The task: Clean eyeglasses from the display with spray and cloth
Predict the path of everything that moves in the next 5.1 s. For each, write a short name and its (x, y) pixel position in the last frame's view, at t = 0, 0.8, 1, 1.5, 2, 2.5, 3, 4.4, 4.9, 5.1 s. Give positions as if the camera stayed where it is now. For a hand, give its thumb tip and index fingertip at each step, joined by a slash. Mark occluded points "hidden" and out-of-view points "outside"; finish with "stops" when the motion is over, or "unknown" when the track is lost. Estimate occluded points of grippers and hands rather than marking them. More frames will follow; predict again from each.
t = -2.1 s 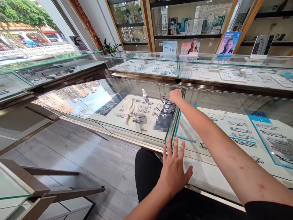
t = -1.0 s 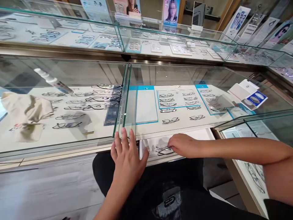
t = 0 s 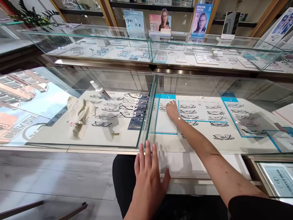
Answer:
dark metal-framed eyeglasses: (135, 107) (135, 107) (135, 107) (135, 107) (135, 107) (135, 107) (134, 103) (181, 176) (164, 123) (165, 115)
left hand: (161, 166)/(155, 145) (161, 165)/(155, 144) (161, 165)/(155, 144) (161, 165)/(155, 145) (162, 167)/(159, 146) (158, 171)/(172, 157) (162, 171)/(173, 162) (161, 170)/(160, 147) stops
right hand: (170, 108)/(167, 109) (170, 106)/(168, 105) (169, 107)/(167, 107) (168, 107)/(166, 106) (158, 129)/(157, 130) (181, 186)/(192, 186) (138, 99)/(140, 98) (192, 170)/(189, 176) (172, 123)/(168, 122) (171, 117)/(168, 115)

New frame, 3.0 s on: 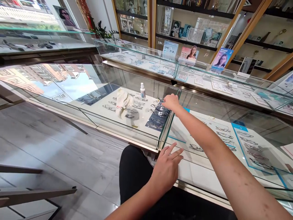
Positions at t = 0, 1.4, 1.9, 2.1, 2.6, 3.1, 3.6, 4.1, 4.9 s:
dark metal-framed eyeglasses: (161, 105) (189, 173) (177, 128) (179, 123) (177, 123) (178, 122) (177, 123) (181, 124) (181, 124)
left hand: (174, 163)/(184, 159) (173, 163)/(176, 144) stops
right hand: (164, 103)/(165, 103) (197, 174)/(194, 180) (183, 131)/(179, 130) (183, 127)/(180, 124) (181, 126)/(178, 125) stops

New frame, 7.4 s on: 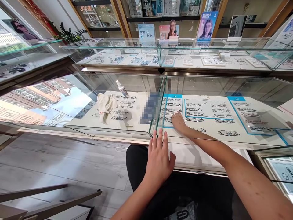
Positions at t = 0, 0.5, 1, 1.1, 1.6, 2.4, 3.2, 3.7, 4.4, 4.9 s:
right hand: (174, 120)/(172, 121) (173, 120)/(171, 120) (173, 121)/(171, 120) (173, 121)/(171, 120) (172, 122)/(172, 121) (174, 116)/(173, 118) (176, 104)/(174, 105) (174, 104)/(172, 105) (173, 109)/(173, 111) (173, 107)/(173, 109)

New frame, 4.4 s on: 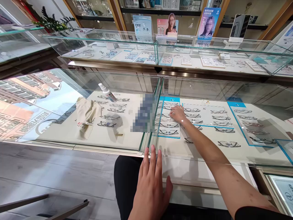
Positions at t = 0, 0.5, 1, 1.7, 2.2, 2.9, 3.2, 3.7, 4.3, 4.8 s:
left hand: (163, 174)/(162, 151) (163, 173)/(162, 151) (163, 174)/(162, 151) (163, 174)/(162, 151) (163, 174)/(162, 151) (164, 174)/(162, 152) (164, 175)/(162, 151) (165, 175)/(162, 151) (177, 192)/(168, 151) (163, 163)/(151, 136)
right hand: (170, 114)/(170, 116) (170, 112)/(170, 114) (169, 119)/(170, 120) (169, 117)/(169, 120) (169, 117)/(169, 119) (168, 120)/(169, 121) (168, 125)/(170, 126) (165, 123)/(165, 123) (181, 181)/(183, 187) (218, 176)/(216, 150)

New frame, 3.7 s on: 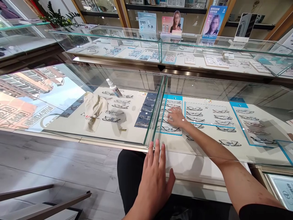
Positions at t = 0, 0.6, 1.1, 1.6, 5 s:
white display case drawer: (201, 170) (202, 170) (201, 168) (203, 160) (203, 160)
left hand: (168, 168)/(165, 145) (178, 184)/(171, 146) (165, 157)/(155, 131) (157, 142)/(154, 129) (64, 141)/(68, 138)
right hand: (167, 120)/(168, 120) (183, 174)/(184, 180) (218, 170)/(217, 146) (201, 153)/(205, 133) unknown

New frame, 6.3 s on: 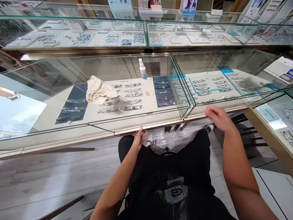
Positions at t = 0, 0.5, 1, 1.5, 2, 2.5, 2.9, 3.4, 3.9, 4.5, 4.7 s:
dark-rimmed eyeglasses: (166, 101) (166, 101) (166, 101) (166, 101) (168, 101) (168, 101) (169, 103) (182, 133) (172, 88) (173, 88) (168, 87)
white drawer with papers: (149, 127) (150, 128) (151, 137) (154, 137) (154, 132) stops
left hand: (142, 127)/(145, 129) (143, 127)/(145, 130) (156, 145)/(155, 148) (155, 137)/(145, 149) (166, 106)/(166, 104) (166, 102)/(166, 100) (164, 106)/(167, 104) (168, 131)/(168, 127) (164, 90)/(166, 89) (169, 94)/(168, 93) (184, 129)/(181, 133)
right hand: (203, 111)/(206, 117) (192, 85)/(199, 78) (193, 84)/(199, 80) (193, 80)/(199, 78) (191, 78)/(199, 74) stops

